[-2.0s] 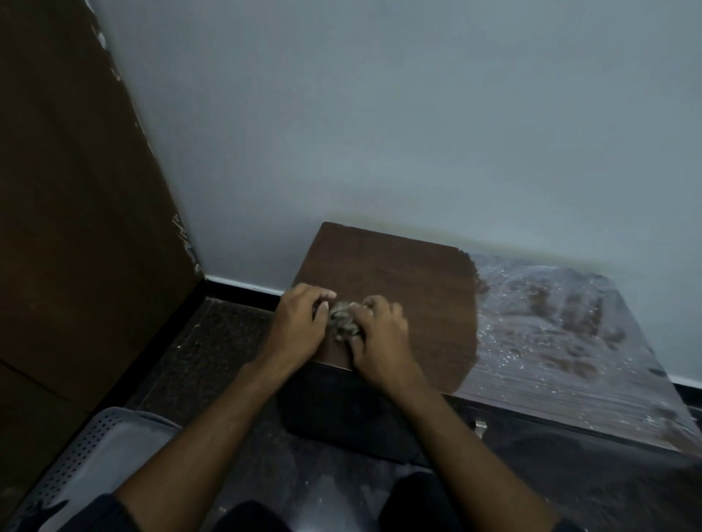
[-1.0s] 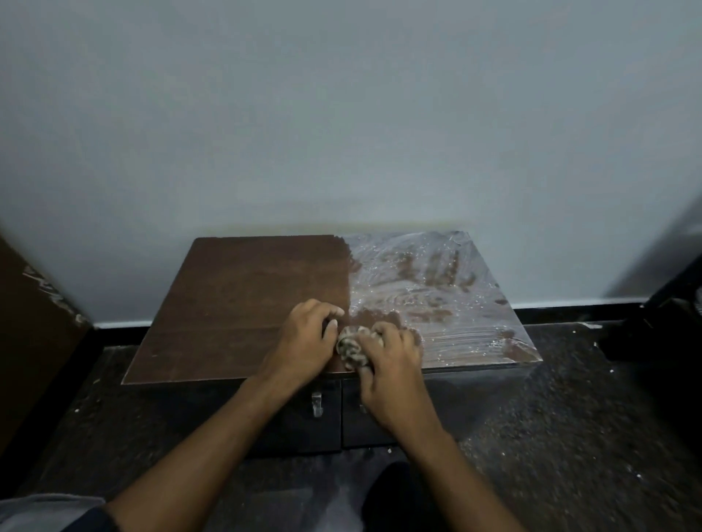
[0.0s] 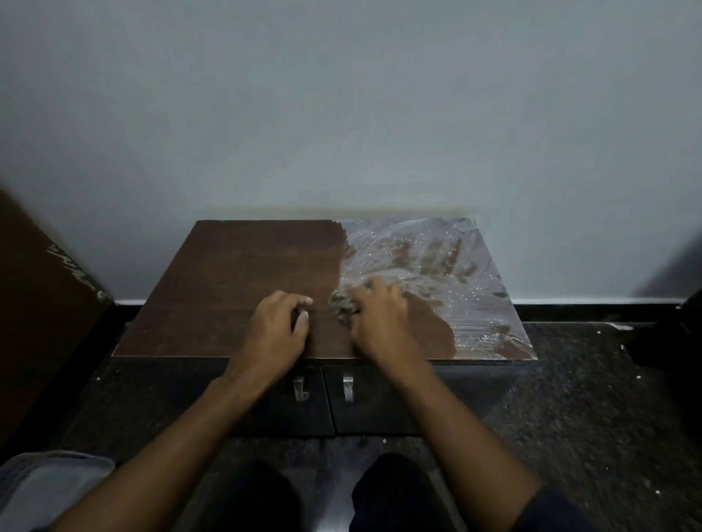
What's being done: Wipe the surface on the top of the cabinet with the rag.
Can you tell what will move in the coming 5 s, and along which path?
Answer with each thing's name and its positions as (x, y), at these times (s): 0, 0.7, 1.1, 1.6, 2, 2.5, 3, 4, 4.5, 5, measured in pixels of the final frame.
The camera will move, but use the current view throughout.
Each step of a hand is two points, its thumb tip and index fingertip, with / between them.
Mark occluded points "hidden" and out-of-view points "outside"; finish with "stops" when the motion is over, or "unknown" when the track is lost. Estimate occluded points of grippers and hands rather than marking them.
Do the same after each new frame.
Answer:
striped beige rag: (346, 306) (345, 280) (384, 287) (387, 303) (399, 295) (401, 307) (462, 327) (427, 294) (431, 268) (470, 292)
left hand: (305, 311)/(311, 299) (319, 282)/(325, 275) (330, 282)/(338, 277) (341, 285)/(348, 280) (355, 291)/(364, 284) (374, 295)/(384, 288) (439, 309)/(446, 305) (410, 281)/(416, 274) (393, 272)/(399, 265) (412, 286)/(419, 277)
right hand: (361, 310)/(350, 284) (355, 288)/(349, 270) (391, 298)/(389, 277) (394, 320)/(392, 293) (403, 311)/(404, 284) (408, 325)/(406, 295) (470, 347)/(471, 317) (433, 309)/(428, 284) (437, 277)/(434, 256) (477, 306)/(477, 283)

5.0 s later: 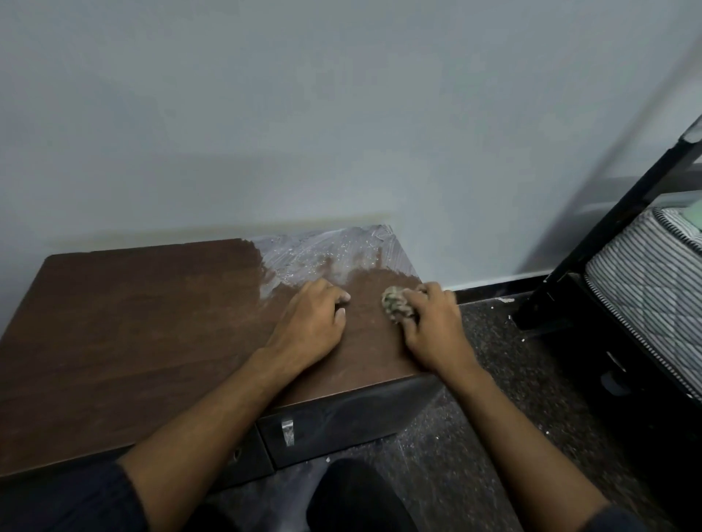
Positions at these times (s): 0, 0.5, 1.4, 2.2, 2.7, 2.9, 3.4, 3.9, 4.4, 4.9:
striped beige rag: (398, 304) (404, 285) (392, 266) (373, 223) (395, 270) (405, 324) (372, 329) (364, 353) (317, 349) (347, 300)
left hand: (343, 307)/(349, 296) (360, 300)/(365, 287) (378, 304)/(372, 284) (381, 297)/(366, 296) (371, 294)/(371, 286) (362, 296)/(366, 277) (356, 294)/(361, 300) (348, 298)/(362, 286) (332, 281)/(348, 273) (329, 288)/(341, 277)
right hand: (407, 317)/(404, 293) (410, 294)/(409, 273) (399, 280)/(396, 259) (376, 225)/(378, 216) (402, 280)/(399, 261) (412, 346)/(406, 319) (378, 343)/(370, 318) (370, 370)/(362, 339) (322, 370)/(320, 342) (355, 313)/(356, 292)

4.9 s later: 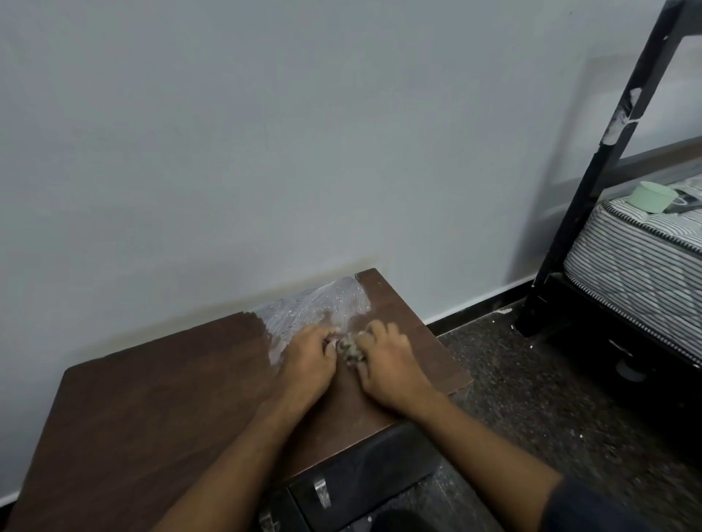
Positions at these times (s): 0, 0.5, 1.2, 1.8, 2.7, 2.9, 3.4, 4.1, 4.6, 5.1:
striped beige rag: (351, 348) (372, 367) (280, 353) (264, 352) (286, 297) (323, 283) (345, 276) (356, 300) (355, 301) (320, 285)
left hand: (332, 340)/(341, 327) (342, 349)/(342, 337) (266, 344)/(269, 336) (229, 329)/(236, 325) (244, 320)/(243, 313) (260, 310)/(259, 301) (286, 302)/(284, 289) (304, 303)/(308, 291) (290, 304)/(289, 292) (241, 312)/(241, 303)
right hand: (360, 358)/(358, 338) (379, 380)/(374, 355) (283, 367)/(280, 346) (273, 361)/(264, 339) (292, 302)/(293, 289) (331, 286)/(334, 279) (353, 279)/(356, 272) (360, 310)/(358, 292) (359, 307)/(354, 290) (322, 290)/(328, 281)

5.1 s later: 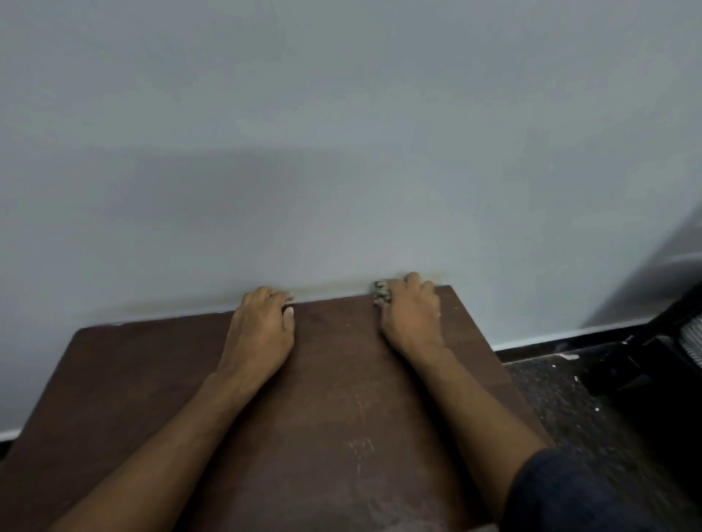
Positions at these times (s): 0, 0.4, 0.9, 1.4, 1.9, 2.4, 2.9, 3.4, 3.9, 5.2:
striped beige rag: (383, 293) (277, 313) (349, 305) (318, 315) (414, 302) (435, 332) (435, 344) (438, 283) (503, 401) (443, 524)
left hand: (287, 309)/(288, 296) (241, 323)/(244, 307) (265, 318)/(267, 303) (301, 319)/(307, 304) (330, 325)/(331, 303) (343, 350)/(353, 333) (385, 349)/(392, 328) (391, 343)/(403, 323) (444, 387)/(447, 360) outside
right hand: (385, 300)/(393, 290) (291, 324)/(288, 303) (359, 316)/(355, 296) (315, 337)/(313, 318) (415, 309)/(424, 296) (441, 345)/(446, 323) (438, 358)/(441, 335) (441, 288)/(447, 274) (513, 419)/(504, 387) outside/(437, 504)

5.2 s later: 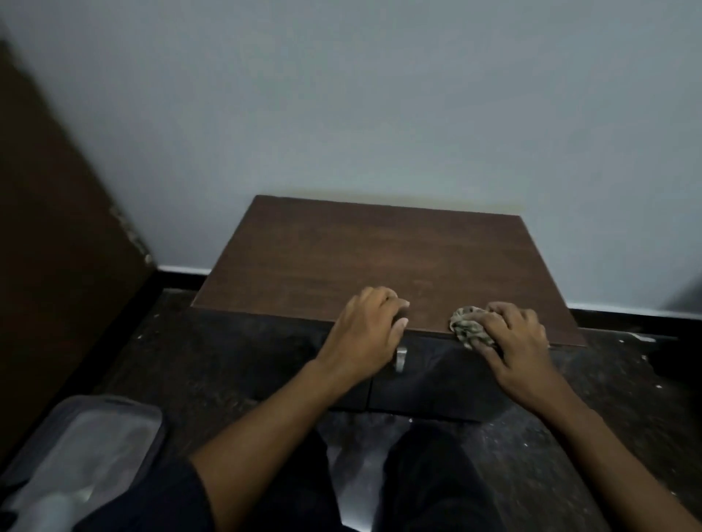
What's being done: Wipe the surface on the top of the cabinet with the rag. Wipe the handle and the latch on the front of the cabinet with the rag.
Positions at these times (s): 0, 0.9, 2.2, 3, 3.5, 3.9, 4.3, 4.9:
striped beige rag: (471, 327) (233, 300) (551, 342) (391, 328) (339, 351) (362, 403) (358, 412) (340, 419)
left hand: (404, 318)/(404, 304) (186, 324)/(177, 304) (396, 406)/(413, 382) (351, 372)/(356, 353) (329, 348)/(338, 367) (357, 383)/(347, 382) (360, 379)/(329, 379) (351, 374)/(337, 384)
right hand: (478, 339)/(469, 321) (195, 306)/(197, 296) (548, 354)/(556, 329) (391, 338)/(391, 314) (334, 380)/(338, 331) (350, 418)/(361, 380) (351, 408)/(361, 389) (358, 369)/(361, 382)

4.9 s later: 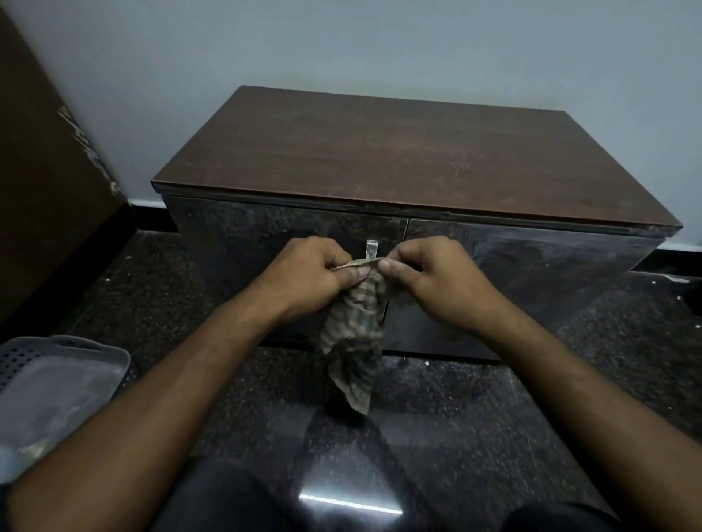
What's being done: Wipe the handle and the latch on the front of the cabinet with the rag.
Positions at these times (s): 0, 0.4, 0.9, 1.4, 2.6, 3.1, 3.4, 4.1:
striped beige rag: (355, 327) (377, 343) (370, 307) (362, 239) (382, 292) (377, 290) (383, 292) (346, 285)
left hand: (369, 269)/(349, 285) (379, 260)/(363, 270) (360, 257)/(339, 263) (348, 230)/(344, 227) (354, 231)/(349, 227) (361, 243)/(359, 239) (362, 247)/(358, 243) (331, 240)/(326, 254)
right hand: (378, 261)/(382, 279) (363, 298)/(382, 313) (364, 246)/(369, 254) (362, 253)/(364, 238) (397, 263)/(398, 257) (395, 240)/(394, 241) (388, 250)/(388, 248) (345, 248)/(345, 234)

